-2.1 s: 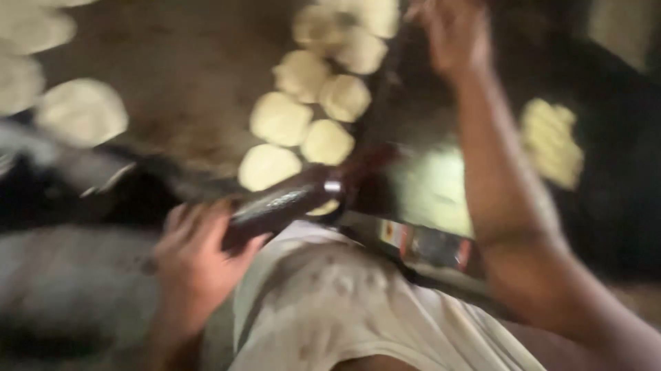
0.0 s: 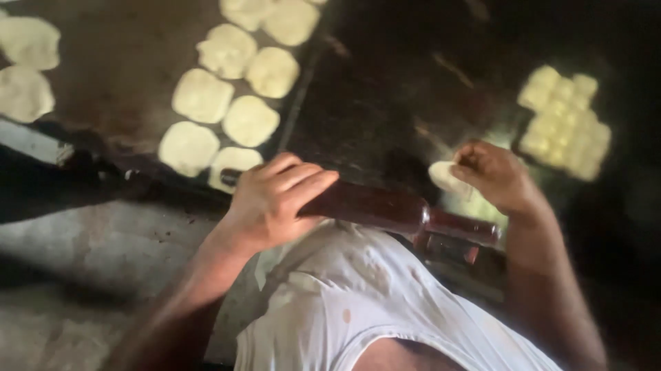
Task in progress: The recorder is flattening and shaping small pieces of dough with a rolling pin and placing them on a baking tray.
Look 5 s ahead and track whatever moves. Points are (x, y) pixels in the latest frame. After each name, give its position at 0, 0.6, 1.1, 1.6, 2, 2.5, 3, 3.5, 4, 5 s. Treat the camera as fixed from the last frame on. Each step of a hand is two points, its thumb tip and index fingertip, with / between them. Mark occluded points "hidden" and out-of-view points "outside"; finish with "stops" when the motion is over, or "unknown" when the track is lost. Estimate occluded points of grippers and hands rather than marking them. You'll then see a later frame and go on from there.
dark wooden rolling pin: (367, 206) (221, 133) (229, 132) (303, 141) (357, 137) (415, 136) (375, 225) (239, 241) (227, 198) (393, 205)
pale dough piece: hidden hidden hidden hidden (424, 180) (428, 164) (428, 186) (95, 130) (86, 194) (86, 194)
left hand: (319, 221)/(332, 175) (200, 160)/(167, 125) (219, 157)/(188, 122) (285, 171)/(262, 134) (331, 163)/(324, 125) (402, 135)/(387, 108) (342, 234)/(372, 200) (211, 263)/(171, 227) (217, 217)/(186, 179) (367, 213)/(376, 173)
right hand: (455, 171)/(454, 165) outside outside (544, 132)/(547, 120) (388, 221)/(409, 179) (501, 121)/(498, 123) (438, 179)/(441, 166) (159, 115)/(141, 90) (442, 67)/(441, 36) (488, 229)/(491, 223)

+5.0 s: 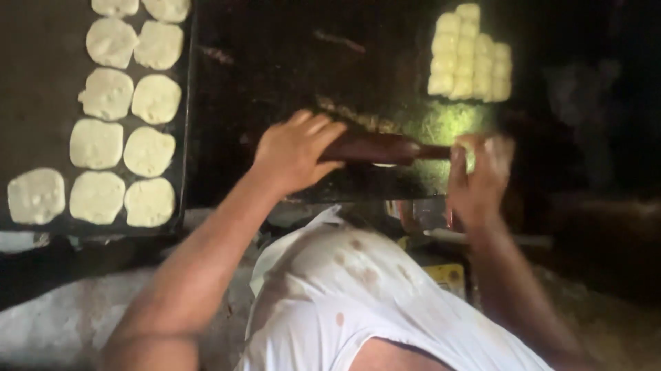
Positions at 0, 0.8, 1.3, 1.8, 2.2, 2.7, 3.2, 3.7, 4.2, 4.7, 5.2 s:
dark wooden rolling pin: (362, 147) (312, 211) (168, 216) (246, 174) (320, 142) (367, 121) (344, 182) (213, 213) (186, 197) (289, 144) (361, 163)
pale dough piece: (384, 163) (385, 157) (9, 152) (29, 164) stops
pale dough piece: hidden hidden hidden hidden (410, 152) (378, 145) (383, 153) (258, 137) (43, 109) stops
pale dough piece: hidden hidden hidden hidden hidden hidden hidden hidden hidden (412, 158) (382, 183)
left hand: (337, 158)/(334, 116) (275, 229)/(274, 186) (163, 251)/(103, 229) (218, 201)/(188, 161) (295, 174)/(275, 131) (351, 117)/(331, 97) (330, 192)/(343, 166) (195, 240)/(145, 204) (179, 214)/(139, 186) (277, 179)/(246, 144) (353, 182)/(343, 140)
right hand: (458, 149)/(460, 143) (400, 142)/(407, 128) (110, 158)/(63, 153) (497, 102)/(491, 100) (405, 175)/(411, 136) (450, 104)/(449, 100) (398, 138)/(405, 118) (163, 83)/(159, 71) (429, 99)/(425, 81) (423, 173)/(419, 129) (461, 146)/(462, 146)

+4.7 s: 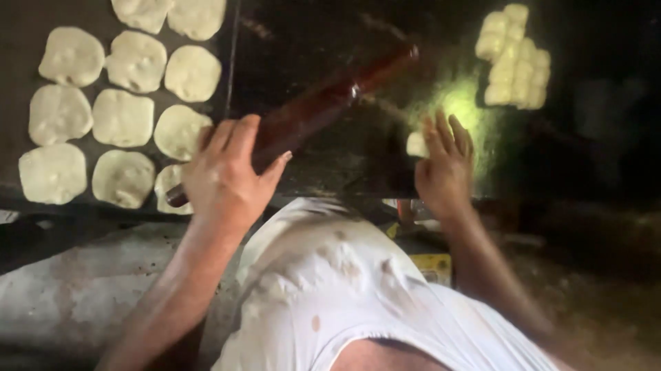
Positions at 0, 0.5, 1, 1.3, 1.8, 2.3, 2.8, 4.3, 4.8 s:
dark wooden rolling pin: (299, 122) (368, 147) (347, 181) (260, 208) (180, 206) (248, 157) (349, 112) (216, 198) (213, 182)
pale dough piece: (418, 144) (387, 167) (389, 152) (316, 151) (75, 12) stops
pale dough piece: hidden hidden hidden hidden hidden hidden (442, 144) hidden (61, 25)
left hand: (286, 157)/(257, 119) (359, 165)/(351, 122) (318, 194)/(340, 155) (229, 229)/(205, 188) (161, 240)/(121, 211) (226, 185)/(197, 149) (325, 147)/(309, 108) (203, 233)/(159, 195) (206, 202)/(169, 176)
right hand: (428, 160)/(426, 115) (468, 133)/(470, 134) (397, 144)/(409, 122) (352, 132)/(351, 122) (214, 47)/(192, 42) (511, 81)/(510, 69) (397, 183)/(408, 137) outside (429, 75)/(419, 69)

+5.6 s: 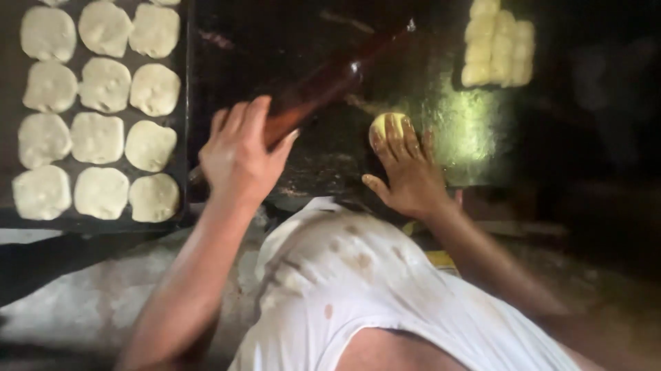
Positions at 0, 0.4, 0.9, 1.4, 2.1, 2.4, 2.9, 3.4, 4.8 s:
dark wooden rolling pin: (308, 99) (366, 112) (346, 174) (177, 195) (207, 162) (285, 123) (315, 144) (351, 160) (171, 228)
pale dough piece: (389, 130) (383, 137) (385, 140) hidden hidden hidden outside stops
pale dough piece: hidden hidden hidden hidden hidden (451, 107) (377, 154) outside outside
left hand: (290, 132)/(264, 92) (354, 123)/(339, 91) (325, 188)/(347, 152) (168, 229)/(128, 191) (196, 190)/(162, 159) (271, 158)/(242, 117) (305, 156)/(292, 117) (327, 179)/(337, 138) (165, 248)/(124, 221)
right hand: (367, 173)/(378, 120) (458, 92)/(456, 89) (400, 132)/(399, 114) outside (498, 96)/(496, 73) (462, 116)/(470, 125) (397, 165)/(397, 150) (436, 152)/(434, 148) (432, 120)/(424, 102)

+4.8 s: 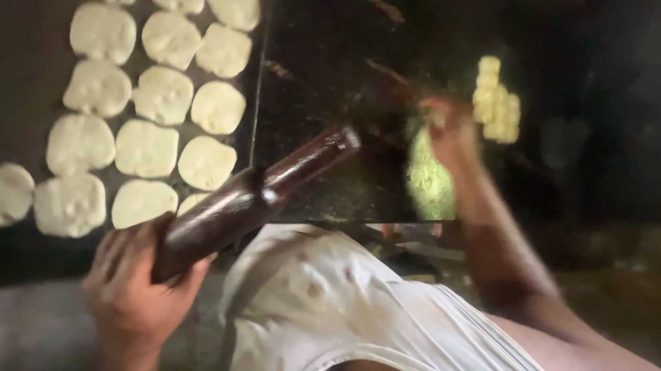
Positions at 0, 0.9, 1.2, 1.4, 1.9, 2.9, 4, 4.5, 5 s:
dark wooden rolling pin: (212, 222) (330, 154) (368, 133) (372, 181) (262, 263) (246, 220) (341, 163) (295, 277) (92, 333)
pale dough piece: hidden (381, 161) outside stops
pale dough piece: hidden hidden hidden hidden hidden hidden (356, 199) (376, 208) outside
left hand: (204, 242)/(168, 214) (322, 177)/(311, 140) (353, 127)/(336, 106) (349, 203)/(356, 162) (240, 291)/(208, 252) (231, 242)/(195, 216) (329, 158)/(311, 132) (265, 298)/(274, 249) (92, 366)/(19, 349)
right hand: (431, 122)/(423, 106) (398, 190)/(399, 159) (448, 103)/(449, 102) (438, 166)/(432, 161) (381, 198)/(383, 195) (491, 108)/(490, 89) (429, 156)/(429, 151) (390, 199)/(395, 191) (83, 89)/(76, 86)

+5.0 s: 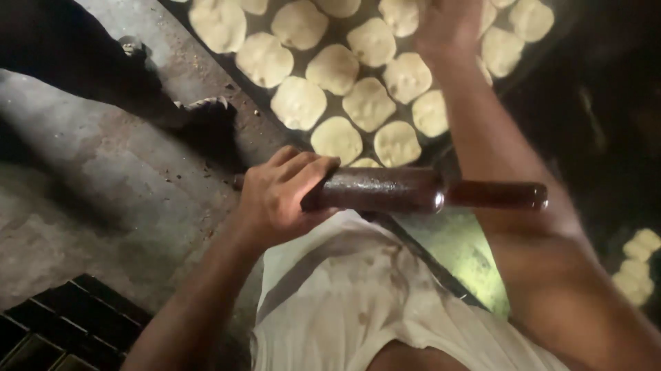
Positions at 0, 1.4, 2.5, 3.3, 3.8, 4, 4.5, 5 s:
dark wooden rolling pin: (374, 190) (483, 201) (449, 309) (296, 191) (429, 259) (460, 285) (428, 248) (471, 225)
pale dough piece: hidden (505, 260) (507, 291) outside outside hidden hidden hidden
pale dough piece: outside outside outside outside outside (646, 206) (528, 266) (528, 266)
left hand: (339, 207)/(334, 160) (438, 214)/(455, 175) (396, 291)/(447, 273) (251, 206)/(251, 154) (381, 241)/(423, 203) (397, 274)/(450, 236) (386, 251)/(410, 213) (373, 89)/(344, 15)
right hand: (427, 5)/outside (446, 278)/(487, 250) (512, 300)/(521, 290) outside (558, 193)/(564, 176) (635, 215)/(643, 199) (506, 286)/(560, 271) (447, 302)/(469, 259)

